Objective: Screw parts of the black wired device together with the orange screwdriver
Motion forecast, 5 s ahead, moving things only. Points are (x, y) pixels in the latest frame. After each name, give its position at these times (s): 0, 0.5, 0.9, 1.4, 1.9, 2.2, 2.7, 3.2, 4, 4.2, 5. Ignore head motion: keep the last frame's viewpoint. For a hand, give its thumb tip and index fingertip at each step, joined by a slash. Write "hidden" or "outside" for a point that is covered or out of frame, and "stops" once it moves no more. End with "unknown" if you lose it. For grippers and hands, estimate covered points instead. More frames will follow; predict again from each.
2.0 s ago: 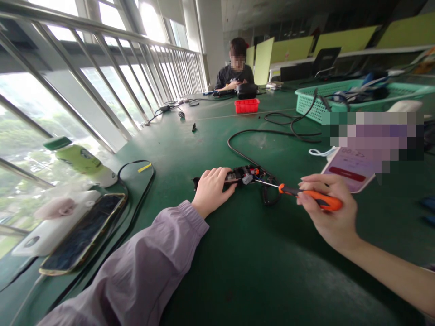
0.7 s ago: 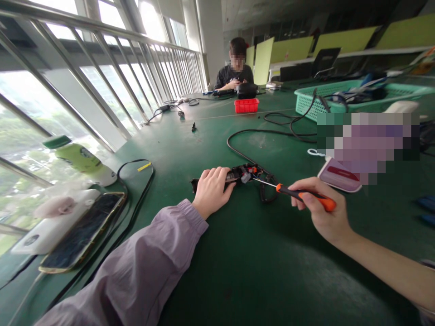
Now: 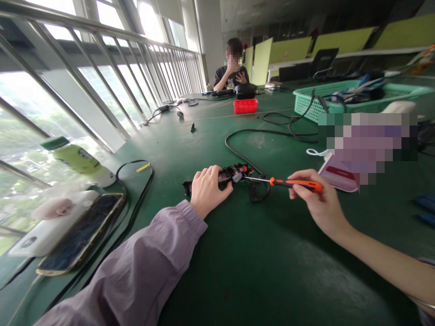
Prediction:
right hand: (295, 184)/(291, 182) (293, 186)/(296, 178) (292, 187)/(298, 176) (291, 188)/(298, 176) (291, 185)/(289, 180) (291, 188)/(298, 174) (288, 191)/(291, 182) (291, 187)/(288, 181) (298, 187)/(293, 179) (296, 189)/(297, 177) (292, 191)/(296, 178)

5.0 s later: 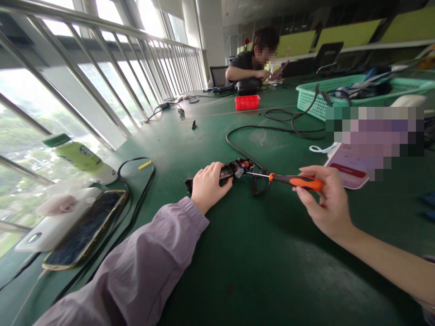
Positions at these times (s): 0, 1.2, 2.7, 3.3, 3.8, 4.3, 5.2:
right hand: (295, 188)/(300, 174) (293, 188)/(293, 176) (293, 189)/(297, 173) (300, 188)/(299, 174) (297, 187)/(296, 176) (294, 189)/(288, 183) (292, 189)/(286, 183)

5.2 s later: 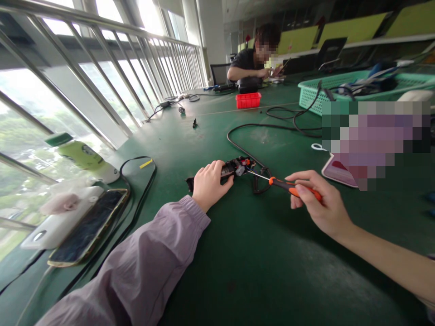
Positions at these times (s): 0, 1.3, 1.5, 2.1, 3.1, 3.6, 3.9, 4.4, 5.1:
orange and black screwdriver: (285, 185) (283, 188) (285, 183) (282, 184) (280, 186) (283, 186) (281, 188) (282, 185) (269, 200)
black wired device: (225, 169) (225, 170) (225, 170) (225, 169) (225, 170) (225, 169) (224, 170) (225, 169) (191, 183)
left hand: (231, 175)/(225, 169) (231, 176)/(225, 169) (231, 176)/(225, 169) (231, 176)/(225, 168) (231, 176)/(225, 169) (231, 176)/(225, 169) (231, 176)/(225, 169) (231, 175)/(225, 168) (197, 185)/(191, 179)
right hand: (294, 187)/(288, 181) (288, 193)/(283, 185) (291, 191)/(290, 179) (288, 194)/(284, 185) (287, 192)/(284, 187) (291, 191)/(287, 187) (287, 195)/(284, 189) (288, 194)/(285, 186) (276, 210)/(267, 198)

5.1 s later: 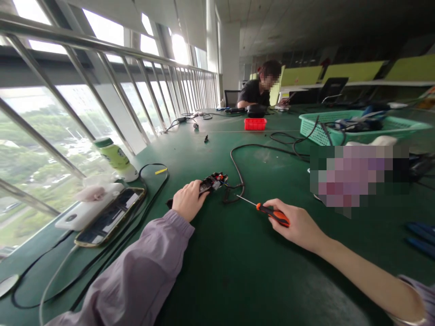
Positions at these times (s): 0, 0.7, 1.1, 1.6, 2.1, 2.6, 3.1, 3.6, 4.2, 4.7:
orange and black screwdriver: (266, 210) (263, 210) (269, 199) (273, 195) (271, 197) (270, 197) (270, 198) (273, 203) (271, 207) (270, 206)
black wired device: (202, 188) (160, 181) (182, 179) (234, 174) (229, 175) stops
left hand: (206, 191)/(201, 185) (165, 184)/(161, 178) (185, 182)/(183, 174) (237, 181)/(238, 170) (197, 178)/(195, 169) (210, 198)/(216, 189) (237, 201)/(243, 195) (233, 199)/(238, 198) (232, 196)/(236, 198) (237, 179)/(239, 179)
right hand: (271, 219)/(264, 209) (269, 219)/(263, 210) (272, 208)/(268, 196) (272, 204)/(269, 197) (271, 209)/(267, 200) (270, 210)/(266, 201) (270, 211)/(266, 202) (275, 215)/(270, 208) (273, 220)/(267, 212) (272, 220)/(266, 211)

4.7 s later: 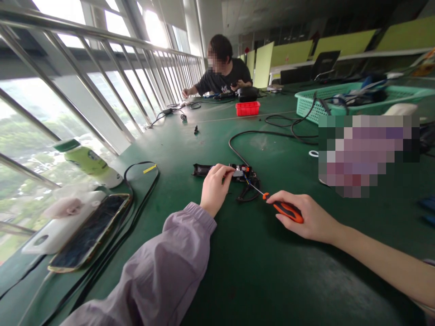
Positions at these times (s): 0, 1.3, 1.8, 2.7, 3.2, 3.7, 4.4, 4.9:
orange and black screwdriver: (273, 200) (282, 194) (278, 203) (277, 196) (275, 195) (277, 195) (277, 190) (273, 189)
left hand: (232, 173)/(236, 173) (231, 187)/(233, 187) (240, 179)/(241, 179) (230, 184)/(227, 167) (230, 185)/(227, 167) (229, 186)/(223, 169) (231, 185)/(227, 167) (227, 182)/(224, 166)
right hand: (277, 216)/(269, 206) (287, 201)/(281, 196) (284, 213)/(276, 206) (286, 209)/(279, 199) (282, 208)/(276, 198) (287, 206)/(276, 194) (290, 195)/(283, 184) (287, 191)/(278, 187)

